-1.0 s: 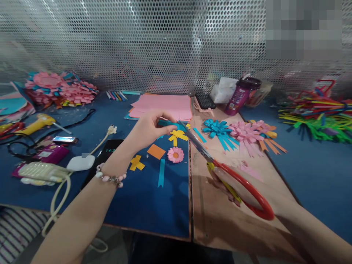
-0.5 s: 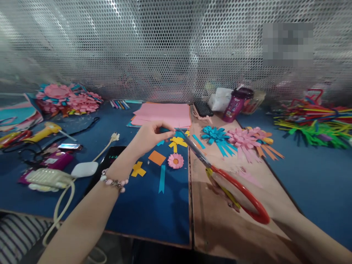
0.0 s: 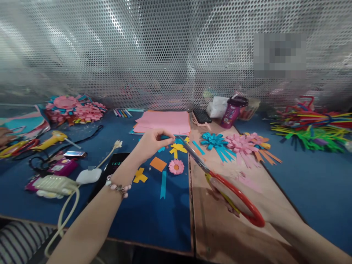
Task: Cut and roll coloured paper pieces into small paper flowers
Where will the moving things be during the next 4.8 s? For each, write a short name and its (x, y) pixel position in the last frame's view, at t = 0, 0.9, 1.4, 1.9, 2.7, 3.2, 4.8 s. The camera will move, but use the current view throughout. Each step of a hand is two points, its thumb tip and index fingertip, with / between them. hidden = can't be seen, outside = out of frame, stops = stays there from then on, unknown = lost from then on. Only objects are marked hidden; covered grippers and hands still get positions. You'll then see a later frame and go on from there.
scissors with red and yellow handles: (207, 171) hidden hidden (227, 182) (235, 185) (250, 178) (220, 165)
blue paper strip: (169, 138) (171, 154) (166, 182) (166, 188) (166, 188) (166, 188) hidden
blue paper strip: (199, 147) (199, 147) (199, 147) (199, 147) (197, 146) (195, 146) (190, 184)
left hand: (174, 140)/(175, 139) (171, 152)/(173, 148) (169, 188)/(176, 177) (170, 181)/(174, 174) (207, 151)/(206, 138) (201, 150)/(197, 130) (194, 184)/(202, 168)

